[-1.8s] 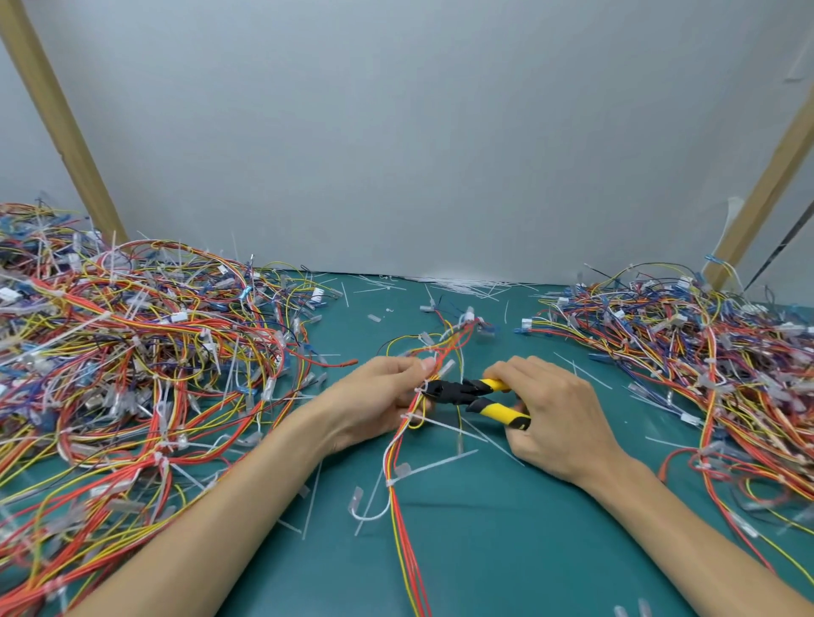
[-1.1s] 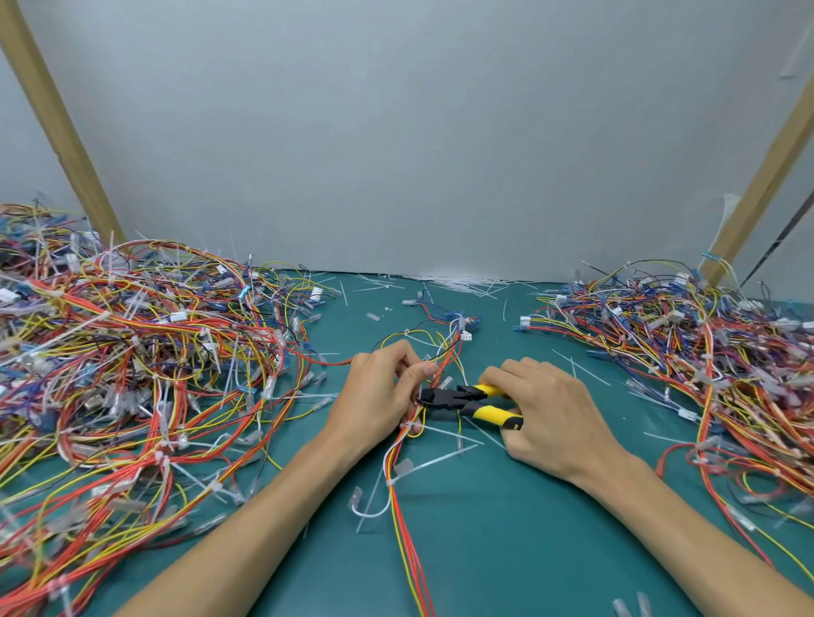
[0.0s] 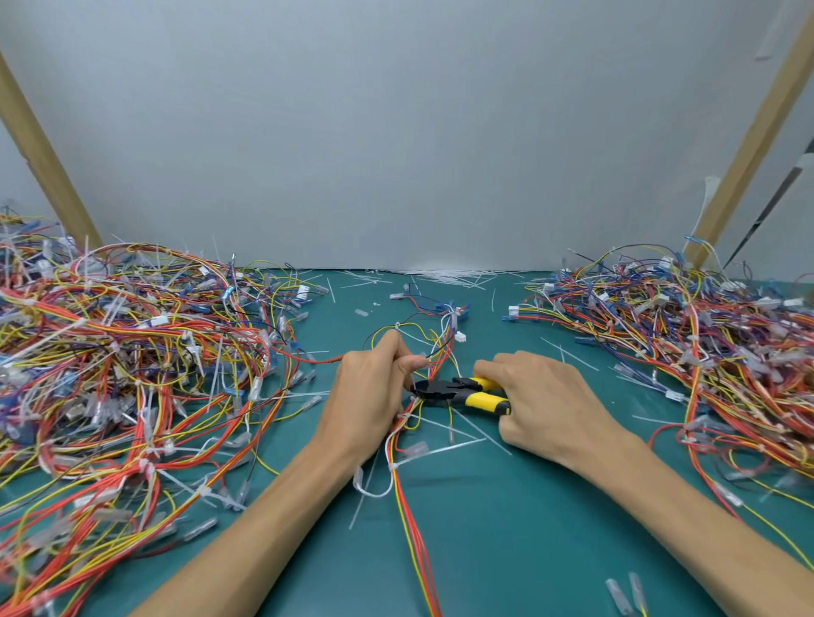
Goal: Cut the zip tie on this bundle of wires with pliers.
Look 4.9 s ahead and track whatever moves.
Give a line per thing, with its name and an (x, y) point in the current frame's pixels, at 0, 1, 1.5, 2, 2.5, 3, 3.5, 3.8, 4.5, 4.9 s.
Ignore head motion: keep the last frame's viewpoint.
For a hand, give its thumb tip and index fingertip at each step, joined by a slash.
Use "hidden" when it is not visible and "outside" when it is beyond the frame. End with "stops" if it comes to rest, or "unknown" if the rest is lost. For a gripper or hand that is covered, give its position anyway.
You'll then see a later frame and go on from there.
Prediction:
yellow-handled cutting pliers: (463, 393) (476, 372) (472, 374) (477, 365) (474, 369) (473, 370) (478, 368) (487, 361) (466, 368) (466, 366)
zip-tied red and yellow wire bundle: (392, 452) (407, 435) (416, 432) (410, 433) (410, 430) (408, 431) (406, 435) (406, 437) (404, 441) (401, 441)
left hand: (413, 351)/(406, 369) (434, 371)/(436, 385) (421, 384)/(416, 383) (419, 379)/(421, 373) (420, 374)/(417, 383) (421, 378)/(422, 385) (415, 355)/(413, 370) (413, 362)/(415, 374) (419, 361)/(421, 370) (423, 356)/(425, 365)
right hand: (511, 409)/(493, 392) (512, 398)/(500, 376) (502, 399)/(494, 375) (496, 390)/(499, 375) (492, 388)/(498, 375) (492, 392)/(493, 371) (495, 387)/(493, 362) (525, 377)/(501, 346) (496, 362)/(477, 355) (498, 372)/(474, 356)

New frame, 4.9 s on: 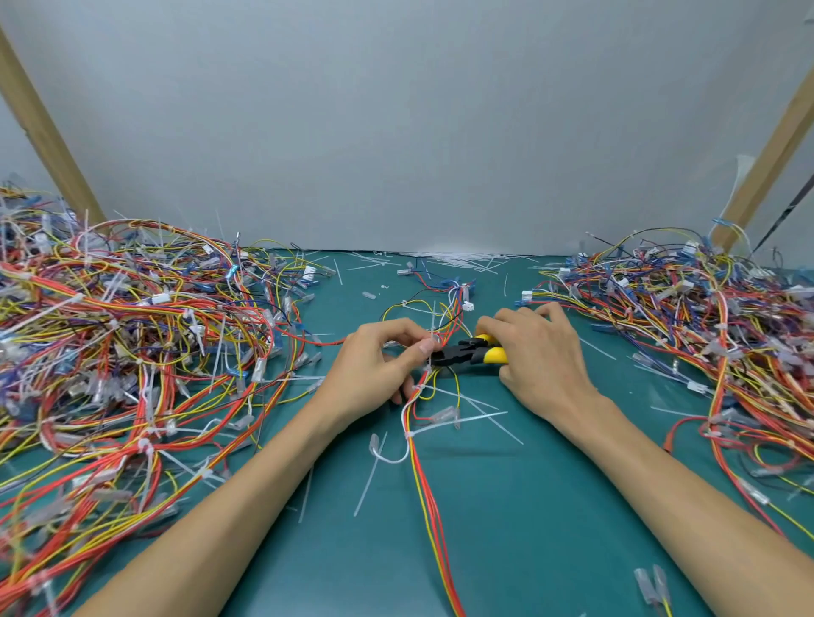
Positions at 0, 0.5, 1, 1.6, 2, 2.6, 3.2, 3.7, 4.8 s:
yellow-handled cutting pliers: (477, 352) (475, 352) (472, 359) (474, 357) (477, 358) (470, 366) (465, 362) (473, 375) (501, 342)
zip-tied red and yellow wire bundle: (408, 427) (412, 429) (406, 435) (406, 435) (407, 436) (406, 443) (396, 448) stops
left hand: (433, 341)/(435, 351) (431, 343)/(433, 349) (432, 337)/(431, 349) (425, 344)/(434, 351) (425, 364)/(430, 358) (423, 352)/(416, 364) (400, 346)/(408, 349) (426, 346)/(417, 361) (398, 323)/(398, 302)
right hand: (510, 359)/(486, 342) (508, 346)/(484, 336) (504, 349)/(482, 343) (510, 357)/(487, 346) (513, 362)/(488, 346) (498, 344)/(478, 351) (499, 347)/(467, 345) (494, 372)/(490, 376) (530, 364)/(510, 329)

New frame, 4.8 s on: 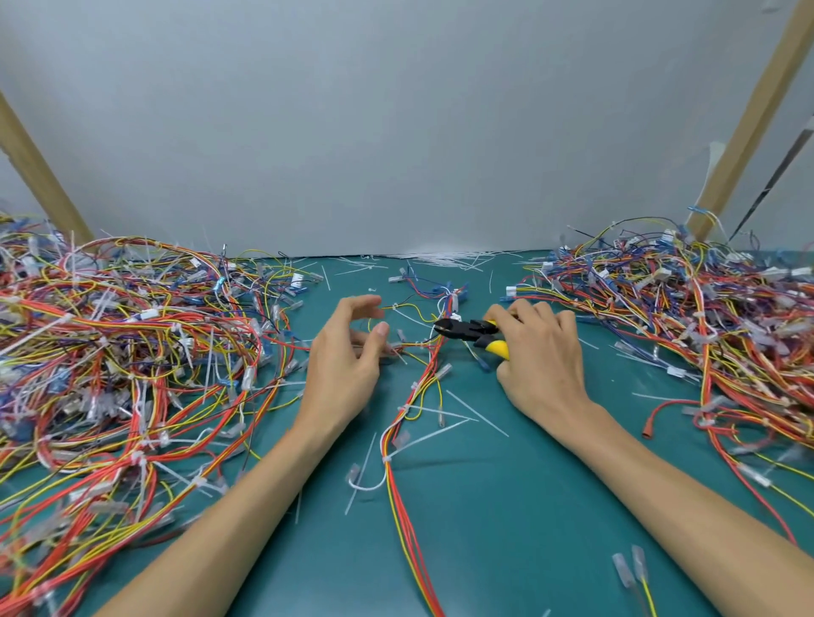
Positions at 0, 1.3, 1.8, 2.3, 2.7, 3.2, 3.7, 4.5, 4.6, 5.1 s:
yellow-handled cutting pliers: (485, 337) (479, 331) (480, 333) (483, 334) (470, 347) (474, 346) (481, 339) (476, 345) stops
zip-tied red and yellow wire bundle: (385, 452) (389, 444) (375, 416) (372, 423) (370, 426) (365, 428) (393, 377) (401, 383) (402, 384) (409, 391)
left hand: (381, 324)/(381, 304) (411, 406)/(385, 414) (400, 367)/(396, 380) (412, 348)/(405, 379) (418, 362)/(406, 375) (400, 374)/(399, 375) (397, 338)/(419, 330) (402, 352)/(419, 338) (403, 353)/(419, 338) (410, 360)/(422, 344)
right hand: (513, 357)/(492, 324) (504, 356)/(490, 328) (500, 354)/(480, 324) (488, 346)/(495, 338) (474, 360)/(481, 349) (471, 352)/(490, 354) (478, 349)/(500, 354) (484, 354)/(497, 349) (483, 358)/(493, 348) (485, 363)/(494, 351)

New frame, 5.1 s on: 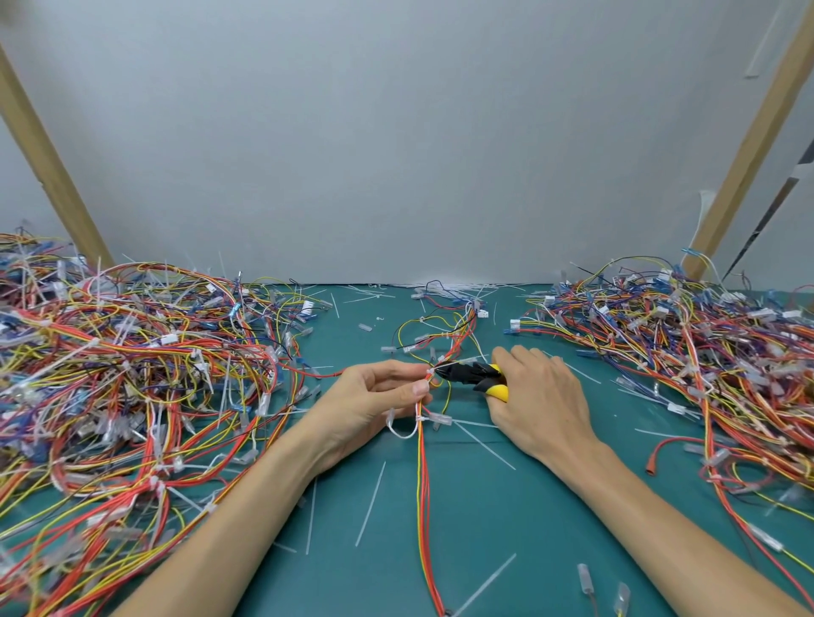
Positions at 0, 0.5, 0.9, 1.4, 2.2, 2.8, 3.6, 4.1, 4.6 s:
zip-tied red and yellow wire bundle: (420, 421) (419, 420) (419, 419) (419, 423) (404, 469) (393, 471) stops
left hand: (422, 391)/(433, 375) (424, 390)/(434, 374) (423, 389)/(435, 373) (428, 393)/(437, 380) (431, 388)/(435, 416) (432, 393)/(435, 416) (425, 388)/(430, 403) (433, 388)/(437, 406) (436, 390)/(437, 414)

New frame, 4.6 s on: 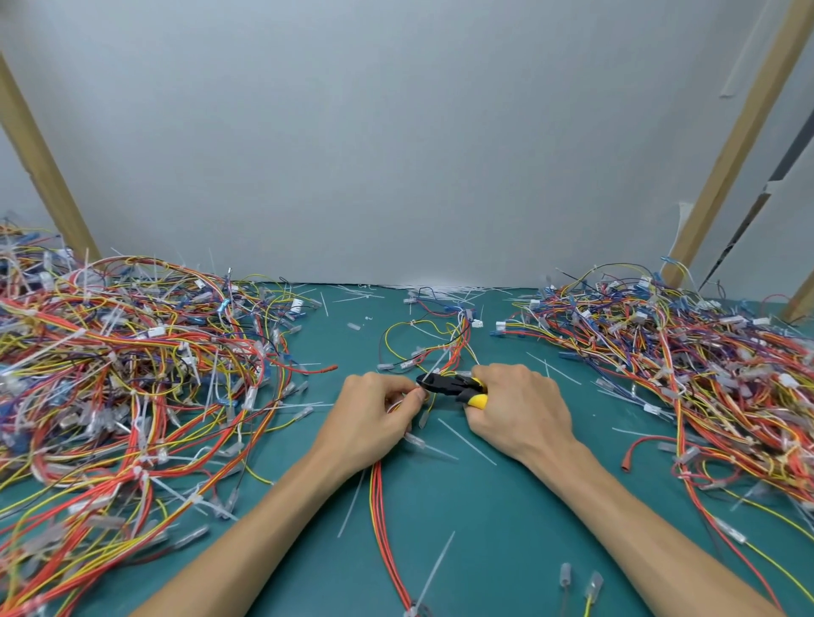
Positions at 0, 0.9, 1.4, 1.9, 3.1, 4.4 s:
zip-tied red and yellow wire bundle: (378, 466) (374, 470) (376, 469) (388, 428) (406, 441) (409, 444)
left hand: (422, 389)/(422, 412) (411, 386)/(410, 400) (417, 382)/(418, 398) (411, 374)/(424, 402) (415, 391)/(408, 396) (418, 393)/(410, 402)
right hand: (471, 399)/(478, 395) (460, 398)/(464, 378) (463, 394)/(457, 376) (457, 394)/(473, 395) (448, 404)/(467, 395) (450, 409)/(462, 389)

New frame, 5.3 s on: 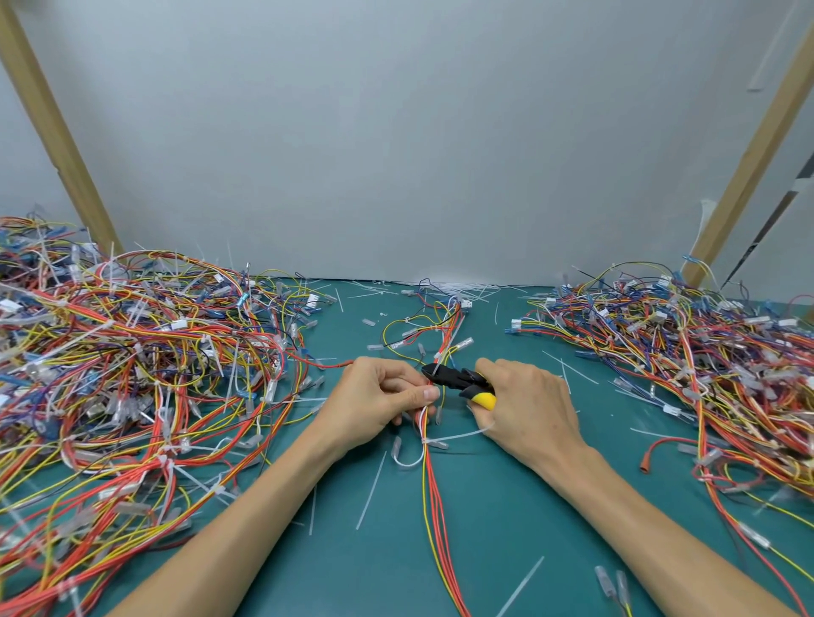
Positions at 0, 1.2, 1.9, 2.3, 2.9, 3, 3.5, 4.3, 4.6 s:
yellow-handled cutting pliers: (469, 384) (475, 382) (516, 333) (510, 332) (517, 331) (511, 334) (507, 345) (504, 347) (498, 349)
zip-tied red and yellow wire bundle: (425, 440) (427, 440) (416, 415) (422, 412) (413, 404) (413, 405) (413, 405) (411, 405) (400, 407)
left hand: (437, 391)/(428, 400) (437, 392)/(431, 397) (417, 363)/(427, 377) (418, 394)/(437, 365) (422, 390)/(416, 373) (421, 385)/(418, 377) (415, 367)/(412, 390) (415, 365)/(418, 386) (399, 364)/(407, 383)
right hand: (465, 397)/(485, 391) (469, 393)/(490, 392) (498, 379)/(528, 329) (491, 342)/(504, 351) (513, 326)/(489, 328) (515, 326)/(483, 331) (508, 332)/(480, 354) (514, 328)/(477, 358) (503, 329)/(474, 361)

